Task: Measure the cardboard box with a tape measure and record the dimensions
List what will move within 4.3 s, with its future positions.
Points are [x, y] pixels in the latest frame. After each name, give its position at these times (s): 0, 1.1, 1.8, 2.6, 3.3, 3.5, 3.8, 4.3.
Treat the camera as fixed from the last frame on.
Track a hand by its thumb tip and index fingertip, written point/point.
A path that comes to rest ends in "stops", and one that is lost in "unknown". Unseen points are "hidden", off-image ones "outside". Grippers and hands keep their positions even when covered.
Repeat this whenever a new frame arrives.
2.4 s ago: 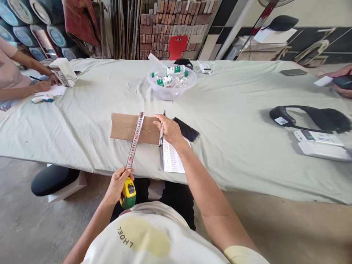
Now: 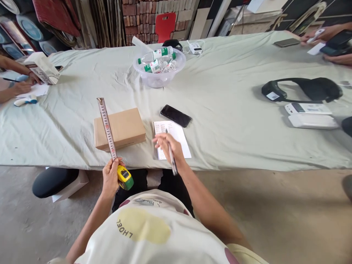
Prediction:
yellow and green tape measure: [124, 177] [117, 168] [127, 158] [153, 158] stops
ballpoint pen: [171, 153] [137, 202] [162, 187] [190, 130] [187, 130] stops
left hand: [119, 158]/[120, 160] [115, 150]/[114, 148] [126, 141]/[126, 143] [158, 141]/[160, 141] stops
right hand: [156, 141]/[153, 140] [125, 206]/[119, 209] [143, 180]/[138, 183] [176, 128]/[175, 129] stops

